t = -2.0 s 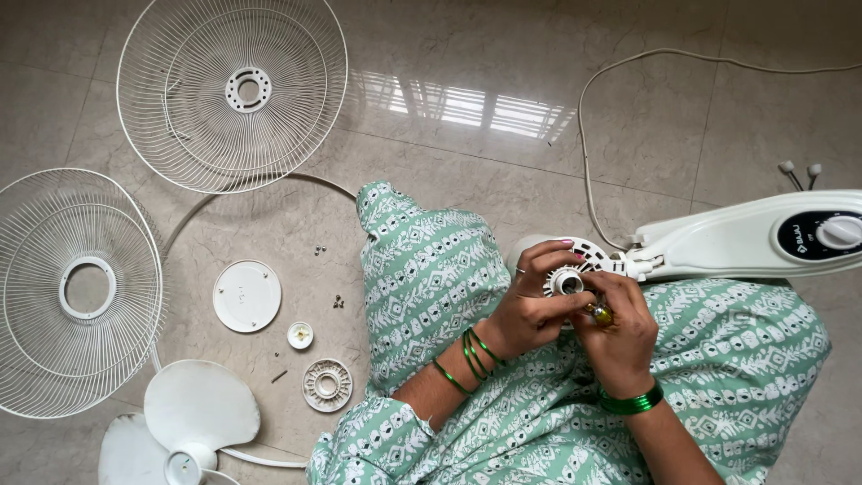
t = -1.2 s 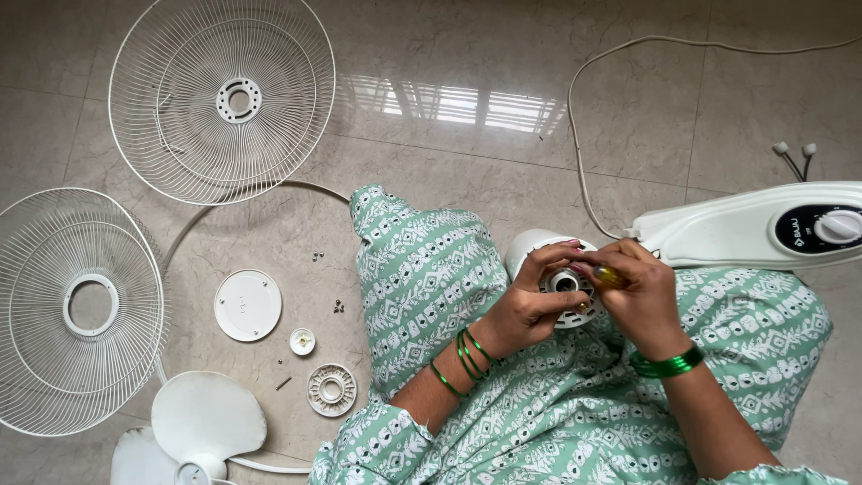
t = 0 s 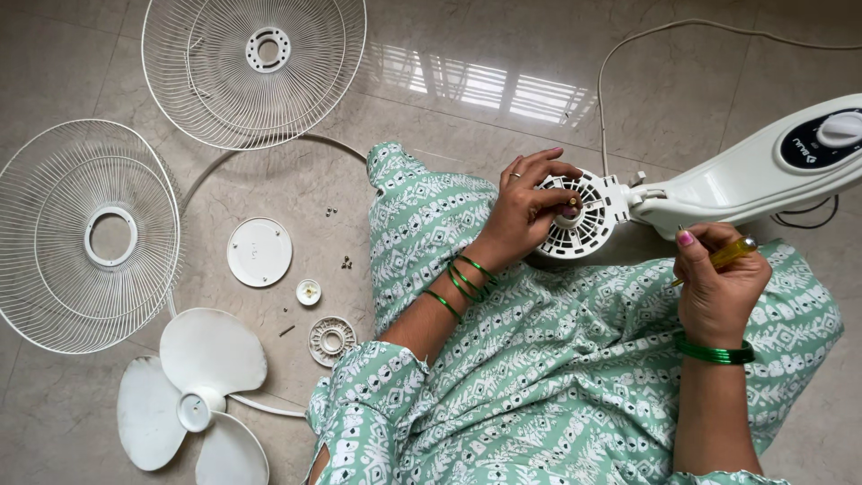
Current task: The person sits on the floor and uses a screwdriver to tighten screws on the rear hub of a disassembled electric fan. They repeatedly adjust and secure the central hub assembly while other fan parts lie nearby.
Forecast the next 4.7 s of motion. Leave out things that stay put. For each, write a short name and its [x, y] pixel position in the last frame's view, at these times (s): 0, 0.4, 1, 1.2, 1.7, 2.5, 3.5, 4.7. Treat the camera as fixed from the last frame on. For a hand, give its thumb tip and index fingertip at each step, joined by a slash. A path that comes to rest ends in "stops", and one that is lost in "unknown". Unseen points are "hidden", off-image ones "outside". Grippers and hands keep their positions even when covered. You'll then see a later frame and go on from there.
white fan body with motor housing: [700, 193] [692, 197] [662, 197] [662, 197] [662, 197] [662, 197] [710, 191] [723, 215]
yellow-handled screwdriver: [722, 256] [701, 264] [644, 263] [593, 275] [556, 285] [717, 250] [587, 255] [555, 213]
left hand: [564, 211]/[578, 206] [556, 209]/[576, 199] [541, 232]/[545, 195] [533, 281]/[548, 255] [348, 241]/[347, 230] [337, 204]/[335, 193] [548, 206]/[566, 198] [565, 142]/[575, 137]
right hand: [685, 232]/[688, 238] [660, 244]/[667, 255] [606, 254]/[608, 247] [559, 273]/[559, 268] [519, 275]/[512, 266] [687, 235]/[686, 227] [587, 242]/[582, 224] [581, 200]/[623, 113]

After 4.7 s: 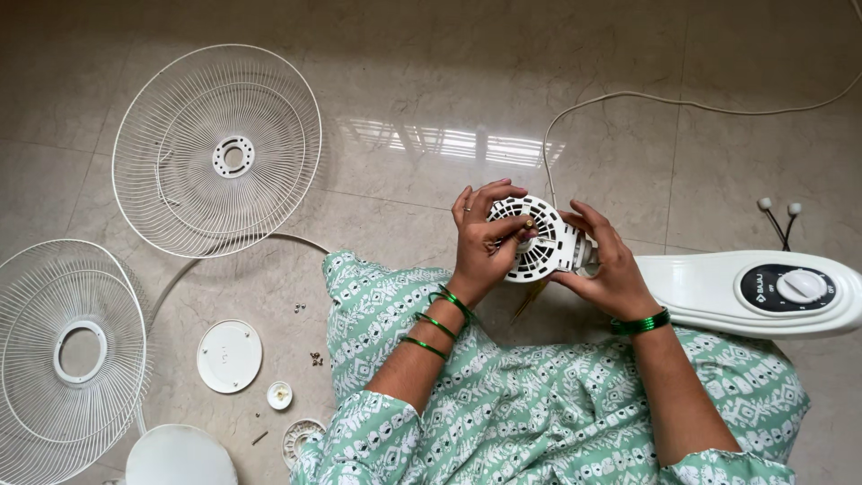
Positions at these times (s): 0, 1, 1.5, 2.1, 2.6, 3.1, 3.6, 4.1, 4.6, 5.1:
left hand: [526, 230]/[534, 226] [527, 231]/[531, 224] [527, 233]/[535, 225] [527, 232]/[534, 222] [524, 229]/[533, 215] [529, 228]/[536, 221] [537, 229]/[544, 227] [533, 230]/[545, 229] [510, 216]/[498, 172] [522, 245]/[530, 224]
right hand: [549, 279]/[575, 201] [550, 273]/[565, 208] [549, 278]/[561, 209] [554, 277]/[565, 210] [554, 273]/[559, 220] [555, 272]/[561, 220] [545, 248]/[546, 216] [541, 233]/[532, 227] [539, 233]/[534, 230] [533, 232]/[536, 222]

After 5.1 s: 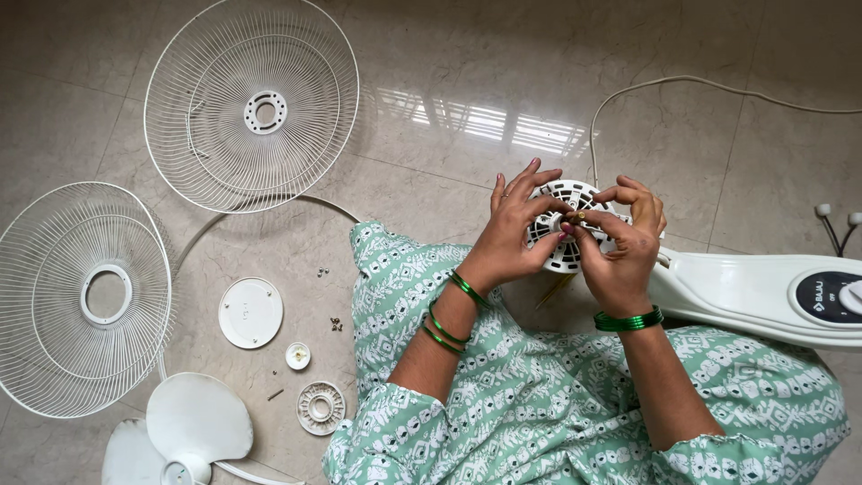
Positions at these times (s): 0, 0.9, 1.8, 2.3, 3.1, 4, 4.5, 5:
left hand: [556, 239]/[567, 217] [596, 238]/[567, 215] [581, 224]/[561, 217] [558, 229]/[575, 214] stops
right hand: [570, 227]/[575, 216] [585, 232]/[576, 217] [576, 227]/[570, 218] [572, 227]/[573, 212] [568, 285]/[631, 187] [560, 281]/[624, 186] [550, 281]/[623, 186] [551, 289]/[622, 191]

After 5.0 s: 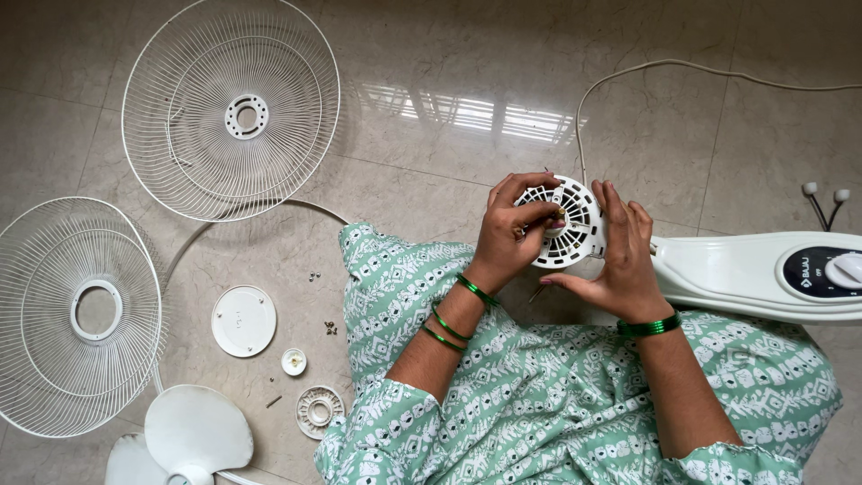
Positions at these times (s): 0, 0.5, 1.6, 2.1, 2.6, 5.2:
white fan body with motor housing: [703, 269] [704, 270] [695, 271] [686, 275] [680, 279] [592, 241]
left hand: [549, 221]/[558, 214] [555, 220]/[562, 218] [554, 221]/[558, 215] [556, 223]/[557, 215] [555, 223]/[559, 216] [600, 186]/[603, 180]
right hand: [545, 287]/[608, 186] [537, 276]/[609, 184] [547, 281]/[618, 184] [555, 270]/[619, 181] [553, 270]/[614, 182] [312, 333]/[305, 329]

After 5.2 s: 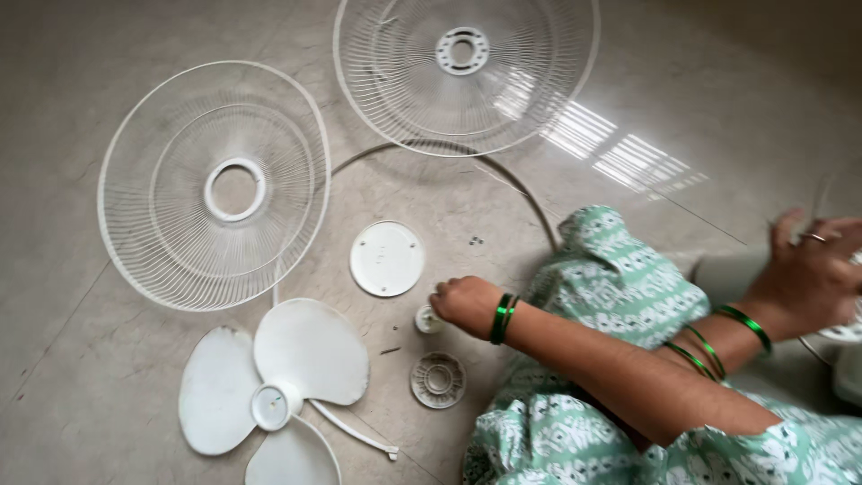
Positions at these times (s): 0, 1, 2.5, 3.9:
white fan body with motor housing: [842, 344] outside outside outside
right hand: [449, 310]/[441, 302] outside outside outside

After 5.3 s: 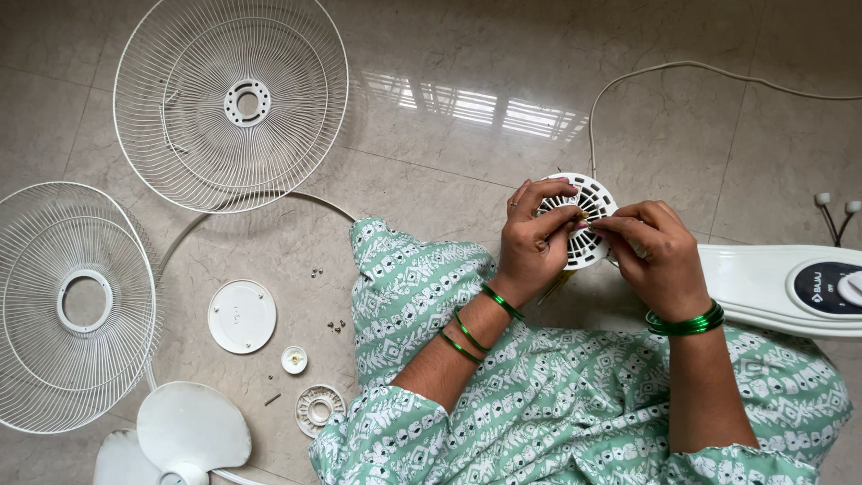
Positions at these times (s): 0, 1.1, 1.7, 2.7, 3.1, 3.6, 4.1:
small metal screw: [587, 225] [585, 222] [586, 221] [600, 219] [606, 219] hidden hidden

